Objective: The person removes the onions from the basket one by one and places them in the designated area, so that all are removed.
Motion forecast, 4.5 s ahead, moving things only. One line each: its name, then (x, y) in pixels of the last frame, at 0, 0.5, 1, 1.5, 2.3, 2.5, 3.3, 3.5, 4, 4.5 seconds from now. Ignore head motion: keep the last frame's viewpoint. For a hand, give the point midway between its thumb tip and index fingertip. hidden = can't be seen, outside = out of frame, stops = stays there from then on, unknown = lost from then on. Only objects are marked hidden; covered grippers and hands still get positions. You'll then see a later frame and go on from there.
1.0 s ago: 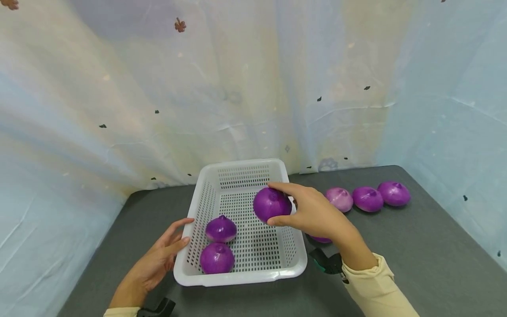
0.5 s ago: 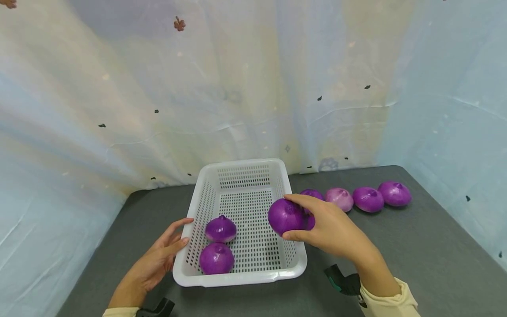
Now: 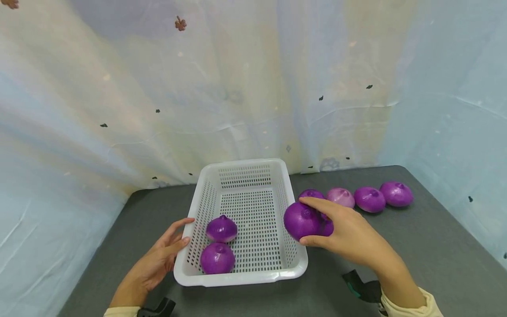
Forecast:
purple onion: (303, 221) (306, 221) (316, 216) (326, 213) (345, 208) (348, 207) (352, 209) (351, 212) (352, 215) (352, 221)
right hand: (296, 221) (301, 221) (309, 216) (320, 213) (339, 206) (341, 206) (345, 209) (346, 210) (346, 214) (347, 220)

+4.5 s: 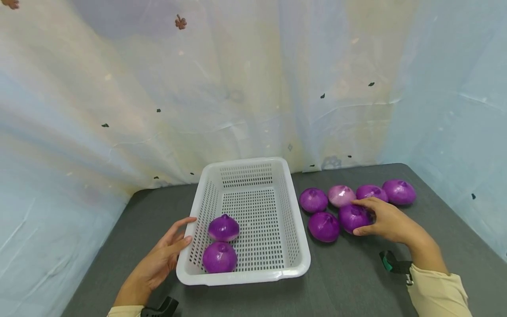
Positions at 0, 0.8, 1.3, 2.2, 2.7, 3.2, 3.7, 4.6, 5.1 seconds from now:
right hand: (349, 219) (349, 220) (350, 221) (352, 219) (354, 218) (355, 215) (350, 212) (249, 207) (223, 206)

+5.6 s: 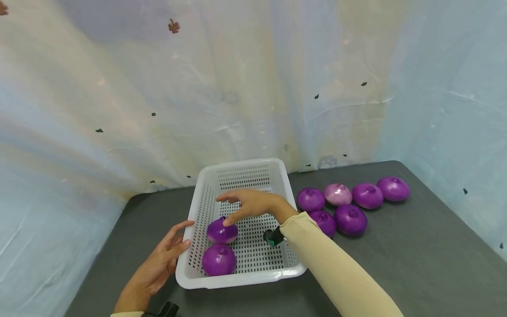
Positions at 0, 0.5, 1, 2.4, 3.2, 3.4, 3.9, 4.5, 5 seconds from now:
purple onion: (222, 231) (222, 231) (225, 231) (235, 231) (235, 232) (235, 232) (229, 223) (247, 214) (265, 213)
right hand: (216, 213) (218, 224) (221, 232) (229, 235) (229, 236) (228, 235) (222, 224) (242, 214) (260, 212)

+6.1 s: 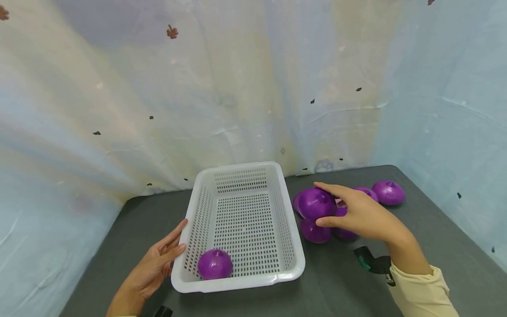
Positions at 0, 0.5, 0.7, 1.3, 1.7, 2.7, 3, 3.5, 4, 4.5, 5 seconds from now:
purple onion: (317, 205) (347, 195) (356, 196) (368, 210) (367, 210) (381, 213) (380, 217) (377, 220) (376, 219) stops
right hand: (313, 202) (346, 193) (355, 194) (366, 208) (364, 208) (379, 213) (377, 215) (375, 220) (374, 218) stops

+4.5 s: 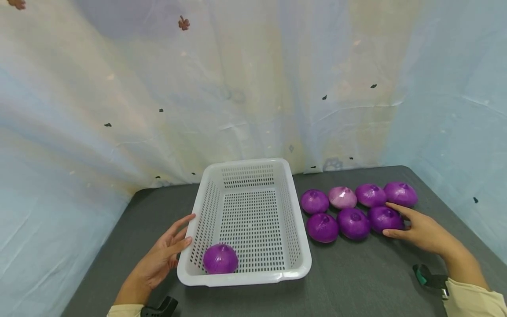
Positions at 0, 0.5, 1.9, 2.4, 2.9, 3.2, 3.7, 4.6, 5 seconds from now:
right hand: (383, 219) (381, 218) (384, 211) (295, 195) (221, 217) (212, 234) (214, 252) (215, 258) (217, 260)

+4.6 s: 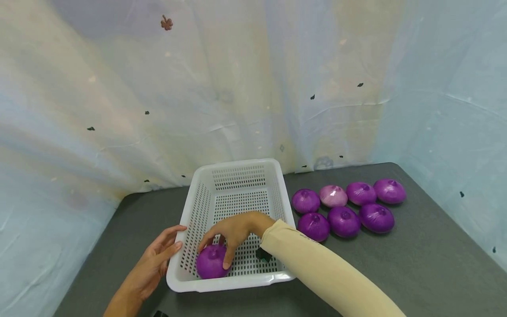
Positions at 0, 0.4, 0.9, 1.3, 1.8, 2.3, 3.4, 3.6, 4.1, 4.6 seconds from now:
purple onion: (213, 262) (216, 261) (217, 258) (209, 239) (227, 225) (264, 225) (335, 216) (338, 214) (352, 206) (369, 201)
right hand: (207, 262) (208, 264) (210, 259) (202, 241) (222, 225) (259, 224) (330, 215) (332, 212) (350, 204) (366, 198)

